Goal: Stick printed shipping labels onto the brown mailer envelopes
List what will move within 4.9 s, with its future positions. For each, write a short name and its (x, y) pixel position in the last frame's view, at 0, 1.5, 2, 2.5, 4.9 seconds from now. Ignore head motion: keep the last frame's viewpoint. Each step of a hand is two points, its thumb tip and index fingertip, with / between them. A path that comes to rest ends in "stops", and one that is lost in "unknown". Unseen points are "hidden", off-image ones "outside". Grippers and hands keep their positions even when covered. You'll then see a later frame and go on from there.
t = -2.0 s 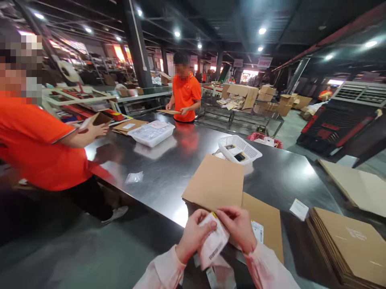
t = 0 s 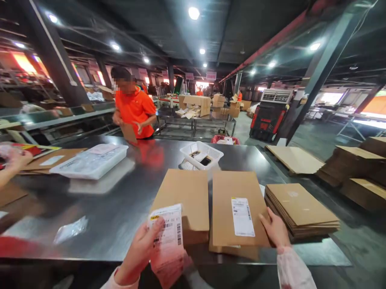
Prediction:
strip of printed shipping labels: (167, 239) (159, 253) (160, 226) (189, 241) (194, 253)
brown mailer envelope: (183, 198) (183, 198) (189, 197) (232, 228) hidden
left hand: (167, 217)/(174, 218) (153, 272)/(165, 271) (167, 194)/(169, 198) (183, 242)/(188, 225) (191, 267)/(195, 257)

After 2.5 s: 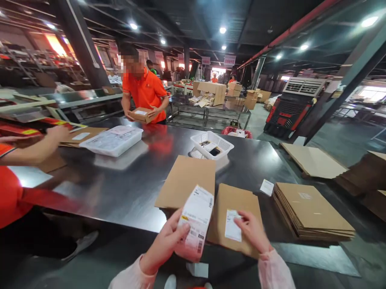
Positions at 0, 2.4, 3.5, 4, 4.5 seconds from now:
strip of printed shipping labels: (195, 223) (199, 234) (169, 231) (181, 225) (192, 219)
brown mailer envelope: hidden (187, 182) (187, 182) (212, 198) (243, 219)
left hand: (190, 223)/(195, 208) (195, 246)/(200, 238) (162, 253)/(173, 252) unknown
right hand: (235, 219)/(237, 216) (199, 234)/(197, 224) (179, 190)/(182, 175) unknown

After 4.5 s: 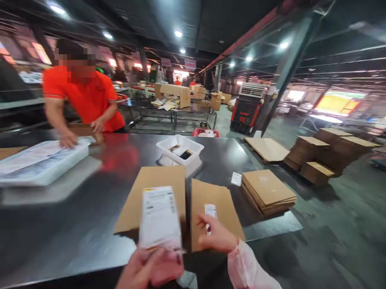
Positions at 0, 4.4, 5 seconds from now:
strip of printed shipping labels: (161, 231) (44, 264) (146, 245)
brown mailer envelope: (215, 213) (48, 229) (48, 229)
left hand: (164, 249)/(168, 243) outside/(75, 280) (142, 229)/(144, 242)
right hand: (197, 234)/(198, 217) (39, 278)/(49, 249) (143, 231)/(146, 231)

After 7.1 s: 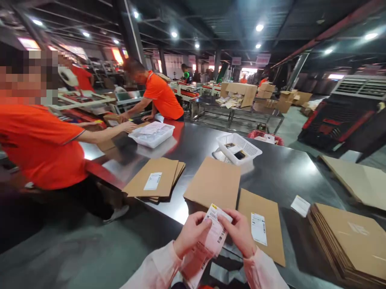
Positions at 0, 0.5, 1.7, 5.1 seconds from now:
strip of printed shipping labels: (206, 241) (206, 220) (215, 206) (199, 226)
brown mailer envelope: (214, 185) (214, 185) (268, 214) (265, 225)
left hand: (215, 218)/(214, 219) (210, 214)/(212, 213) (216, 204)/(220, 212) (198, 228)/(201, 228)
right hand: (215, 218)/(214, 215) (216, 180)/(218, 180) (281, 223)/(290, 219) (211, 188)/(214, 187)

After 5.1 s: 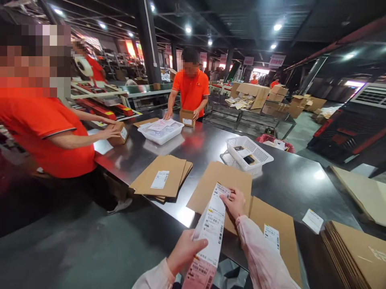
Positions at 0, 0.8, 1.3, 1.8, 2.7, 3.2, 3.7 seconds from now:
strip of printed shipping labels: (208, 237) (175, 249) (214, 194) (239, 251) (216, 219) (202, 198) (227, 203)
brown mailer envelope: (221, 191) (221, 191) (238, 192) (276, 240) stops
brown mailer envelope: hidden hidden hidden (224, 192) (224, 192) (229, 193) (269, 199)
left hand: (211, 242)/(212, 239) (185, 218)/(186, 225) (217, 194)/(215, 193) (232, 271)/(236, 261) (219, 224)/(219, 224) (204, 197)/(205, 200) (227, 198)/(227, 200)
right hand: (221, 194)/(224, 193) (203, 227)/(202, 211) (261, 221)/(264, 212) (238, 255)/(229, 240) (227, 183)/(229, 182) (222, 220)/(219, 206) (291, 228)/(294, 218)

